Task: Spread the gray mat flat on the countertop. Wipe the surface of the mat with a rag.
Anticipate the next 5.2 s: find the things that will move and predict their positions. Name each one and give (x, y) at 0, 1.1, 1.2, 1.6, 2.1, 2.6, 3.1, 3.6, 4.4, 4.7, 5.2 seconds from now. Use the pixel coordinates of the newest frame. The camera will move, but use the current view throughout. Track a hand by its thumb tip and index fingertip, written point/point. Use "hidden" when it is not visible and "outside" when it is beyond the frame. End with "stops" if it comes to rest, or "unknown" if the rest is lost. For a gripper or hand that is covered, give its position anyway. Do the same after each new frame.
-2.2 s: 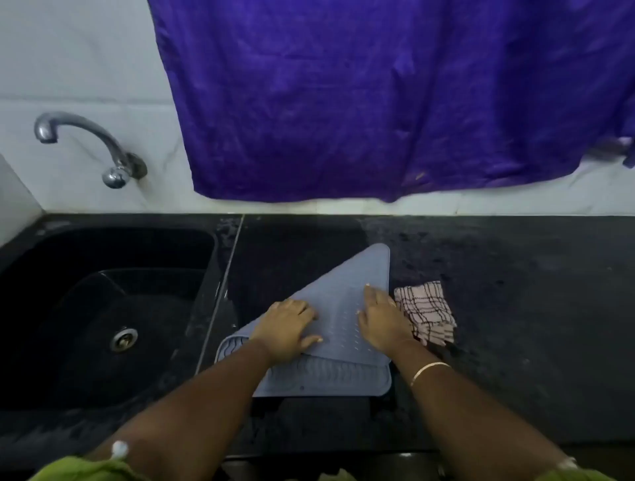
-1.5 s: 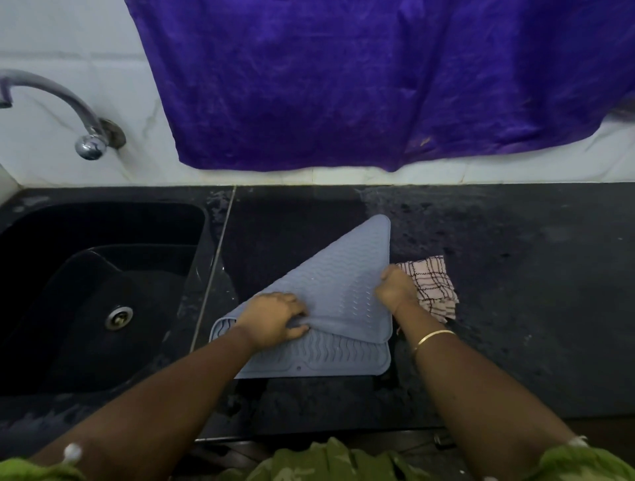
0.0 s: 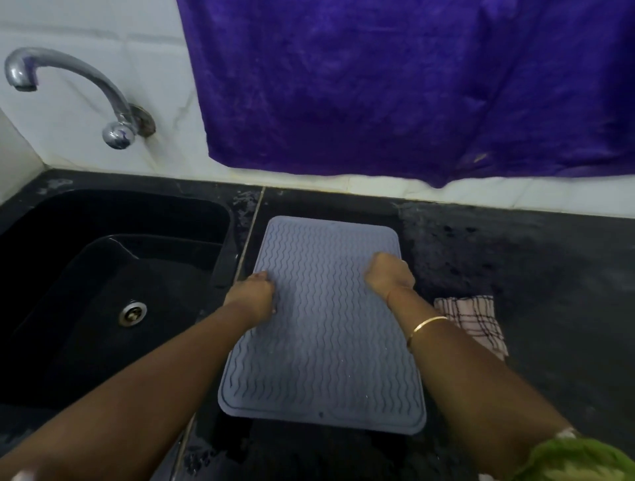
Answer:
pink checkered rag: (473, 323) (347, 253) (313, 273) (318, 272) (338, 230) (319, 223) (300, 228) (308, 226) (329, 231) (322, 233) (293, 228)
left hand: (273, 305)/(269, 273) (271, 328)/(272, 293) (271, 329)/(272, 295) (270, 327)/(279, 255) (267, 326)/(281, 255) (268, 321)/(280, 252) (270, 310)/(280, 254) (267, 315)/(279, 252) (265, 323)/(280, 254) (264, 321)/(283, 259) (266, 320)/(281, 252)
right hand: (370, 267)/(374, 266) (343, 267)/(334, 249) (311, 288)/(317, 262) (305, 289)/(314, 267) (319, 230)/(327, 222) (300, 225)/(304, 216) (271, 219)/(271, 216) (279, 217)/(280, 214) (313, 227)/(315, 215) (300, 224)/(308, 215) (292, 228)/(281, 211)

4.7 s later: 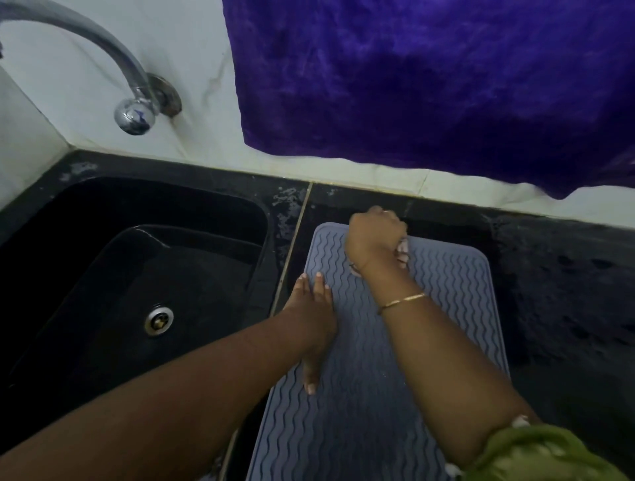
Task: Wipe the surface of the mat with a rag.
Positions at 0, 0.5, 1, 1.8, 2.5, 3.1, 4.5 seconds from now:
pink checkered rag: (382, 250) (346, 243) (366, 234) (361, 237) (339, 253) (332, 279) (325, 320)
left hand: (304, 380)/(332, 289) (307, 381)/(331, 281) (306, 377)/(331, 282) (308, 374)/(332, 282) (317, 377)/(309, 299) (306, 397)/(311, 296) (311, 387)/(306, 326)
right hand: (357, 240)/(367, 226) (346, 246)/(333, 221) (356, 234)/(352, 219) (362, 232)/(352, 214) (327, 257)/(315, 237) (319, 279)/(311, 257) (316, 321)/(309, 295)

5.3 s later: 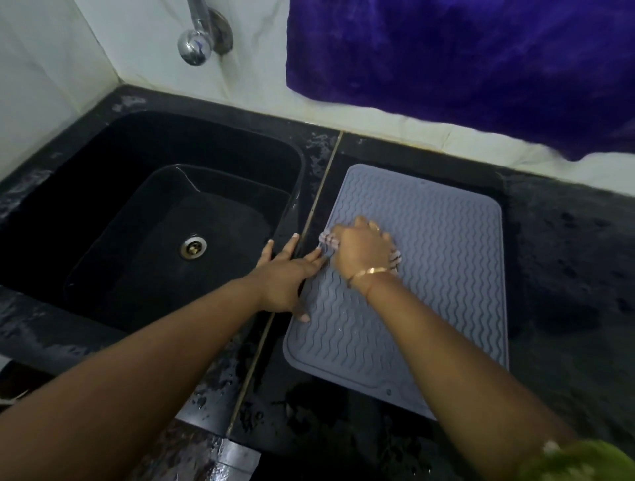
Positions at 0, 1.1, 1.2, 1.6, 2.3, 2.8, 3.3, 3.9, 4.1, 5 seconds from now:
pink checkered rag: (355, 248) (334, 307) (333, 298) (320, 318) (327, 331) (372, 235) (367, 220) (385, 169) (374, 170) (412, 180)
left hand: (311, 319)/(324, 248) (306, 317)/(302, 256) (308, 320)/(314, 258) (288, 337)/(319, 261) (285, 340)/(316, 261) (317, 311)/(320, 262) (324, 307)/(341, 234) (322, 303)/(341, 230) (321, 302)/(341, 231) (323, 290)/(339, 242)
right hand: (342, 246)/(334, 227) (324, 314)/(306, 293) (326, 314)/(313, 277) (332, 337)/(307, 315) (327, 357)/(313, 350) (371, 215)/(366, 210) (360, 228)/(346, 215) (373, 168)/(366, 148) (362, 177)/(364, 160) (402, 181)/(398, 161)

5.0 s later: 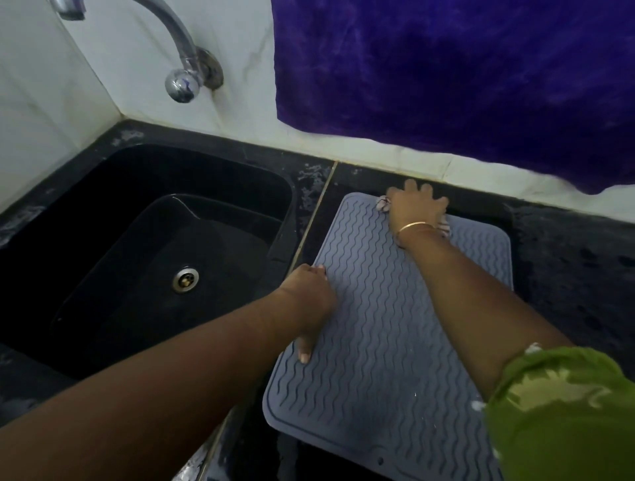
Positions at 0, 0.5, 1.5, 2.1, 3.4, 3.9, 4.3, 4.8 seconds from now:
pink checkered rag: (409, 213) (353, 275) (369, 247) (338, 340) (321, 384) (377, 294) (343, 399) (387, 271)
left hand: (306, 339)/(327, 282) (306, 357)/(332, 277) (312, 355)/(329, 269) (291, 364)/(328, 271) (301, 325)/(332, 273) (293, 344)/(330, 269) (305, 317)/(334, 270) (326, 338)/(349, 258)
right hand: (398, 215)/(393, 193) (349, 271)/(339, 255) (364, 242)/(355, 229) (340, 349)/(330, 335) (316, 402)/(322, 372) (369, 284)/(381, 263) (334, 387)/(338, 375) (383, 281)/(371, 252)

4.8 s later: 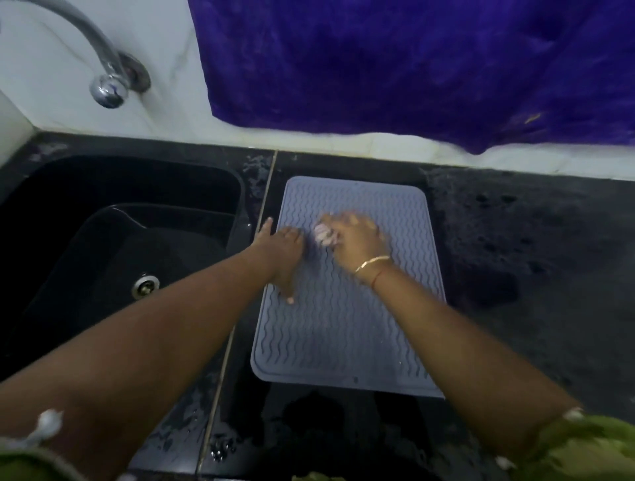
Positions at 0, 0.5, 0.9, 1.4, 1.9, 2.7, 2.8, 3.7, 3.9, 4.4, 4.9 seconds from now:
pink checkered rag: (335, 236) (354, 192) (345, 184) (328, 251) (332, 209) (323, 255) (320, 281) (314, 317) (315, 355) (353, 230) (371, 197)
left hand: (294, 300)/(302, 232) (293, 302)/(307, 231) (293, 299)/(306, 229) (294, 302)/(306, 230) (296, 300)/(305, 230) (296, 298)/(305, 245) (296, 297)/(305, 244) (296, 298)/(306, 243) (296, 300)/(307, 244) (319, 286)/(316, 240) (317, 296)/(325, 227)
right hand: (334, 245)/(320, 223) (352, 196)/(348, 180) (346, 188)/(338, 175) (336, 275)/(326, 257) (330, 210)/(325, 197) (326, 261)/(316, 243) (322, 289)/(313, 265) (319, 325)/(303, 303) (318, 363)/(299, 340) (345, 219)/(357, 206) (363, 202)/(367, 189)

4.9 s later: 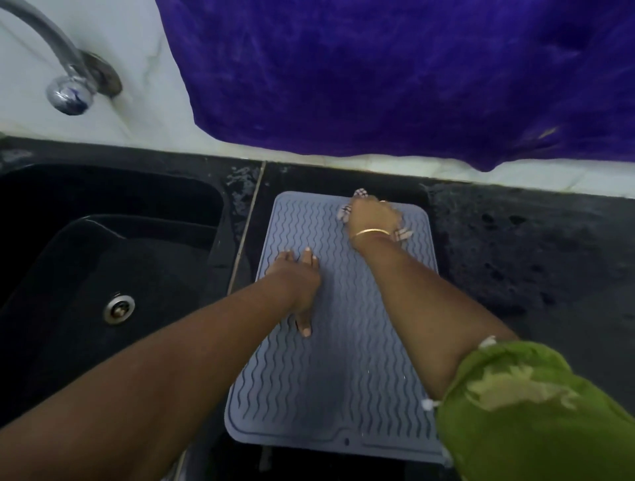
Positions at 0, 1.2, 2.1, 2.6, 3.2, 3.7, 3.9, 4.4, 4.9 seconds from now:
pink checkered rag: (367, 216) (353, 276) (347, 303) (345, 276) (344, 282) (340, 340) (338, 395) (339, 355) (353, 326)
left hand: (304, 331)/(315, 250) (308, 333)/(318, 252) (309, 334)/(316, 250) (310, 333)/(318, 251) (309, 333)/(315, 251) (310, 326)/(314, 247) (313, 329)/(315, 268) (306, 356)/(314, 277) (306, 360)/(316, 278)
right hand: (358, 221)/(362, 206) (342, 284)/(334, 257) (345, 327)/(345, 305) (336, 297)/(335, 278) (340, 290)/(338, 273) (334, 349)/(327, 336) (339, 435)/(330, 415) (344, 395)/(335, 362) (357, 335)/(348, 309)

